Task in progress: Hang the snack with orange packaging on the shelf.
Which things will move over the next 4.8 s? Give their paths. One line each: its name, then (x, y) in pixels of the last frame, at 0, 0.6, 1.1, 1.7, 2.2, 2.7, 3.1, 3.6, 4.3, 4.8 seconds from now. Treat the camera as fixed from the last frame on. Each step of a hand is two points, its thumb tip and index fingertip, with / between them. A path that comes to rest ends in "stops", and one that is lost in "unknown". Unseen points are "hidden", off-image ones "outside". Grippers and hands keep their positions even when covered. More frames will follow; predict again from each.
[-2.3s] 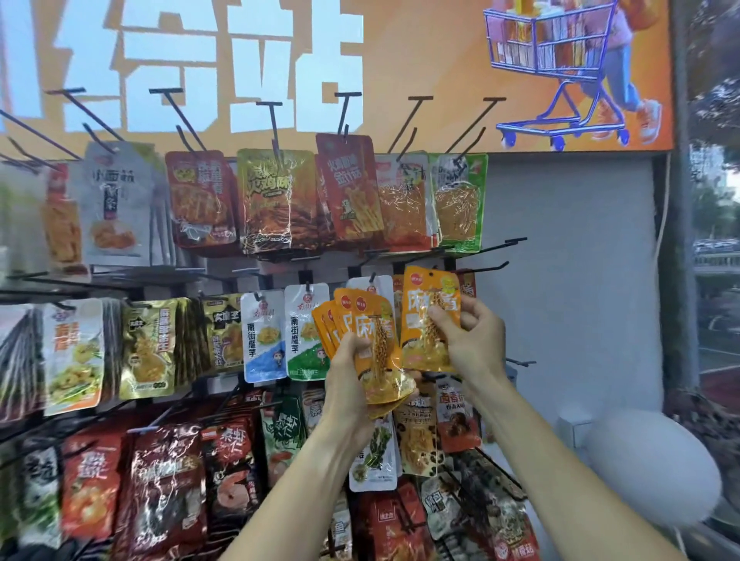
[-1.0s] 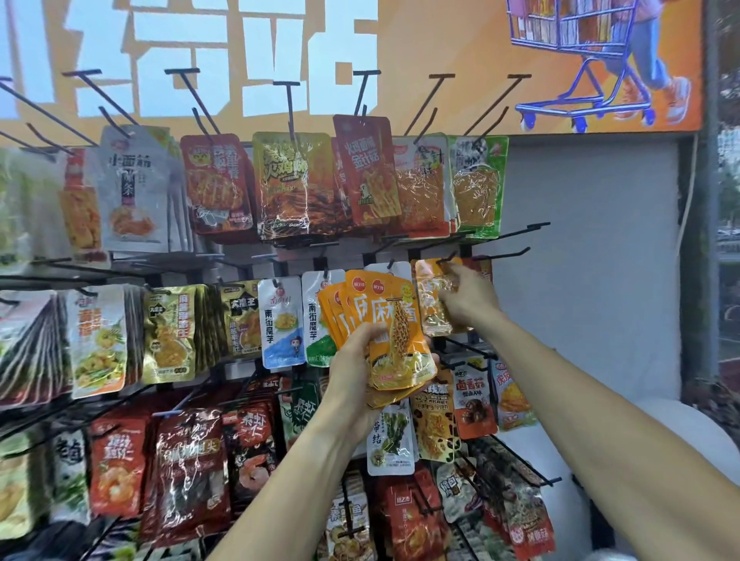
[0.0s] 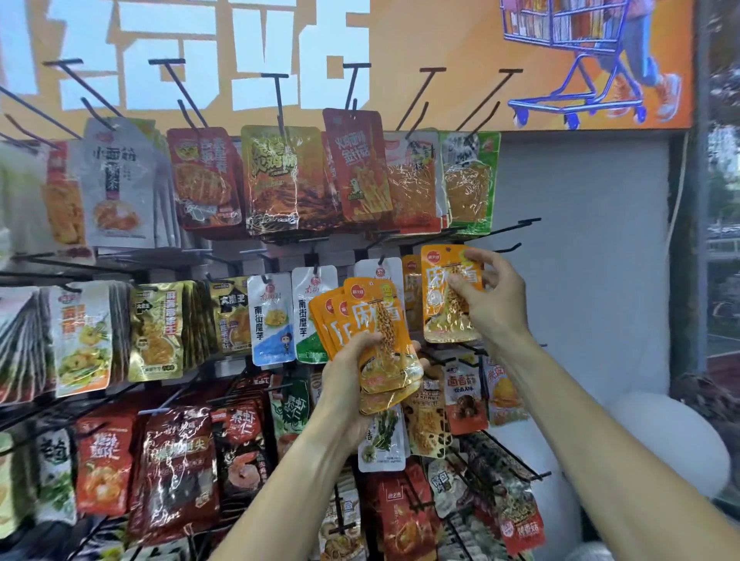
orange snack packet: (450, 294) (438, 293) (424, 279) hidden hidden hidden hidden hidden hidden hidden
orange snack packet: hidden hidden (414, 347) (450, 312) (453, 285) (427, 294) (420, 287) (420, 287) hidden hidden
orange snack packet: hidden hidden hidden hidden hidden hidden (411, 353) (452, 284) (444, 290) (425, 291)
left hand: (381, 337)/(398, 333) (387, 332)/(401, 331) (413, 351)/(409, 340) (391, 344)/(404, 341) (386, 341)/(389, 339) (384, 341)/(389, 341) (407, 345)/(407, 343) (385, 336)/(402, 337) (383, 333)/(394, 331) (400, 341)/(397, 337)
right hand: (449, 276)/(463, 254) (438, 276)/(443, 256) (413, 318)/(428, 310) (455, 290)/(464, 280) (464, 262)/(462, 243) (434, 287)/(435, 263) (416, 328)/(432, 308) (454, 270)/(462, 250) (449, 272)/(447, 249) (433, 283)/(437, 283)

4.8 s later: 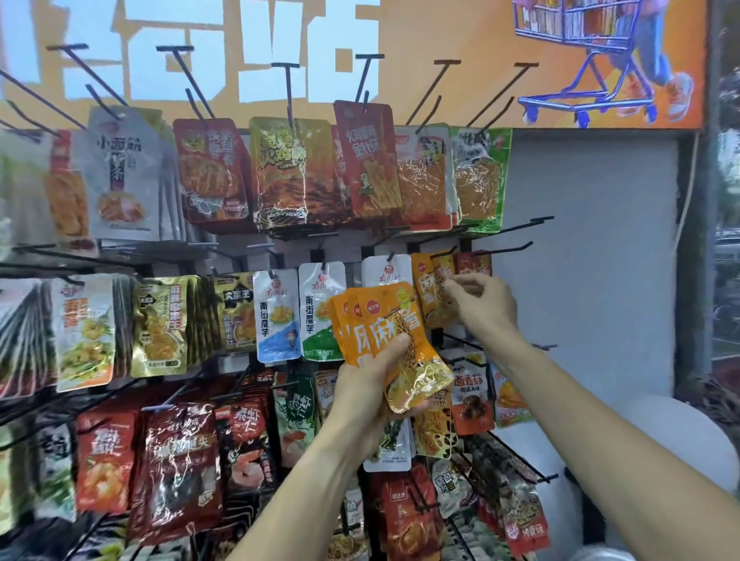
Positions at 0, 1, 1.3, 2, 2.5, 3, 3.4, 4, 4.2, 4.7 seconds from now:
stack of orange snack packets: (388, 344) (391, 338) (389, 337) (390, 328) (384, 332) (386, 325) (391, 329) (383, 333) (381, 332) (371, 331)
orange snack packet: hidden (462, 287) (449, 291) (435, 268) hidden hidden hidden hidden hidden hidden
orange snack packet: hidden hidden hidden (435, 329) (455, 283) (437, 289) (434, 267) hidden hidden hidden
orange snack packet: hidden hidden hidden hidden hidden hidden (428, 327) (461, 283) (459, 284) (444, 291)
left hand: (412, 339)/(408, 335) (399, 317)/(423, 325) (399, 317)/(421, 325) (408, 322)/(432, 330) (391, 314)/(411, 320) (401, 310)/(414, 312) (435, 328)/(432, 323) (394, 321)/(409, 324) (392, 319)/(405, 323) (387, 321)/(395, 320)
right hand: (443, 281)/(447, 281) (460, 253)/(467, 243) (450, 258)/(457, 246) (442, 306)/(474, 291) (459, 257)/(468, 241) (437, 274)/(446, 257) (432, 310)/(453, 301) (466, 261)/(479, 245) (463, 260)/(467, 239) (449, 266)/(456, 246)

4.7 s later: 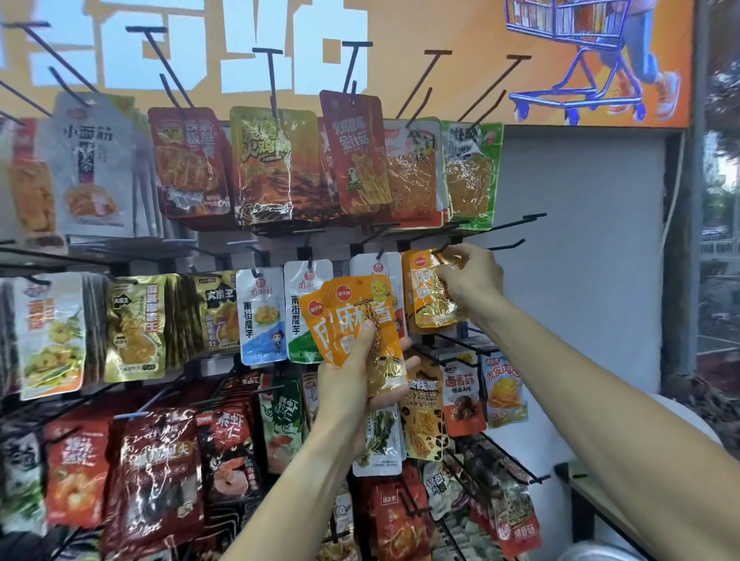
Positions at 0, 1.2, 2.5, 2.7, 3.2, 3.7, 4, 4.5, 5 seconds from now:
stack of orange snack packets: (360, 332) (368, 326) (375, 345) (376, 342) (392, 339) (469, 307) (454, 288) (438, 287) (426, 282)
orange snack packet: hidden (448, 288) (414, 287) (414, 287) hidden hidden hidden hidden hidden
orange snack packet: hidden hidden (451, 284) (452, 286) (428, 291) (422, 273) hidden hidden hidden
left hand: (376, 321)/(385, 320) (369, 319)/(392, 317) (372, 324)/(404, 333) (373, 323)/(406, 330) (393, 321)/(425, 327) (475, 302)/(442, 288) (448, 277)/(439, 240) (427, 291)/(422, 248) (418, 313)/(415, 270)
right hand: (440, 264)/(448, 244) (449, 257)/(468, 238) (444, 263)/(460, 242) (447, 262)/(461, 241) (425, 278)/(438, 251) (468, 275)/(501, 261) (449, 255)/(466, 242) (435, 280)/(444, 252) (431, 290)/(436, 261)

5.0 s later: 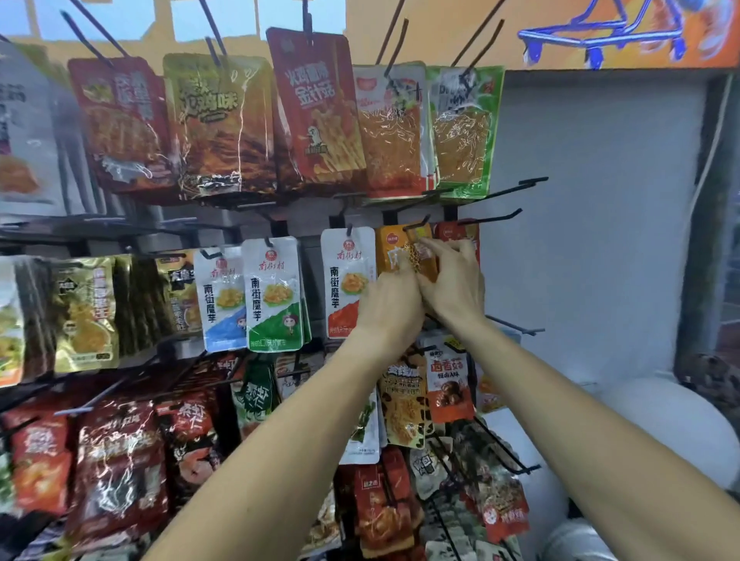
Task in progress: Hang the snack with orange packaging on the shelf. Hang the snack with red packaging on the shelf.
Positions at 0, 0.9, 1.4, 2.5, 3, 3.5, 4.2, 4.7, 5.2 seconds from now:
stack of orange snack packets: hidden outside outside outside outside outside (375, 481) (374, 313) (366, 289)
orange snack packet: hidden hidden hidden hidden hidden hidden (448, 471) (451, 298) (436, 263)
left hand: (397, 296)/(395, 246) outside outside outside outside outside (385, 476)/(398, 446) (386, 315)/(378, 298) (368, 282)/(363, 268)
right hand: (414, 269)/(420, 235) outside outside outside outside outside (416, 464)/(461, 455) (434, 287)/(486, 244) (420, 252)/(447, 208)

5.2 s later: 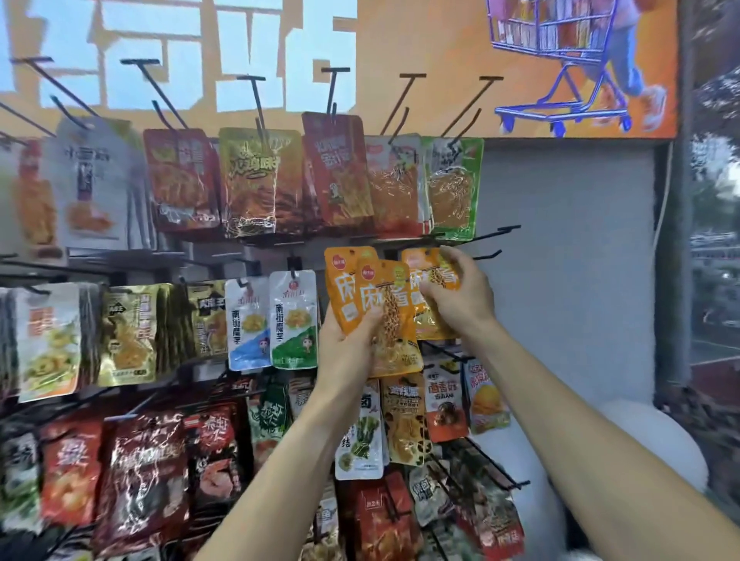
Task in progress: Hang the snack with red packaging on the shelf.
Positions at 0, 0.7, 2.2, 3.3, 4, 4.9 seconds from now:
stack of orange snack packets: (376, 312) (379, 309) (356, 323) stops
orange snack packet: hidden hidden (408, 299) (392, 292) hidden hidden
orange snack packet: hidden hidden hidden (425, 293) (393, 284) (393, 284)
orange snack packet: hidden hidden hidden hidden (394, 325) (429, 294)
left hand: (379, 306)/(375, 294) (382, 304)/(375, 294) (356, 318)/(365, 317) (347, 307)/(351, 300) (384, 315)/(383, 310) (343, 309)/(355, 301)
right hand: (419, 283)/(441, 248) (399, 291)/(408, 271) (413, 295)/(416, 264) (423, 283)/(441, 246) (411, 300)/(430, 291) (436, 281)/(441, 246)

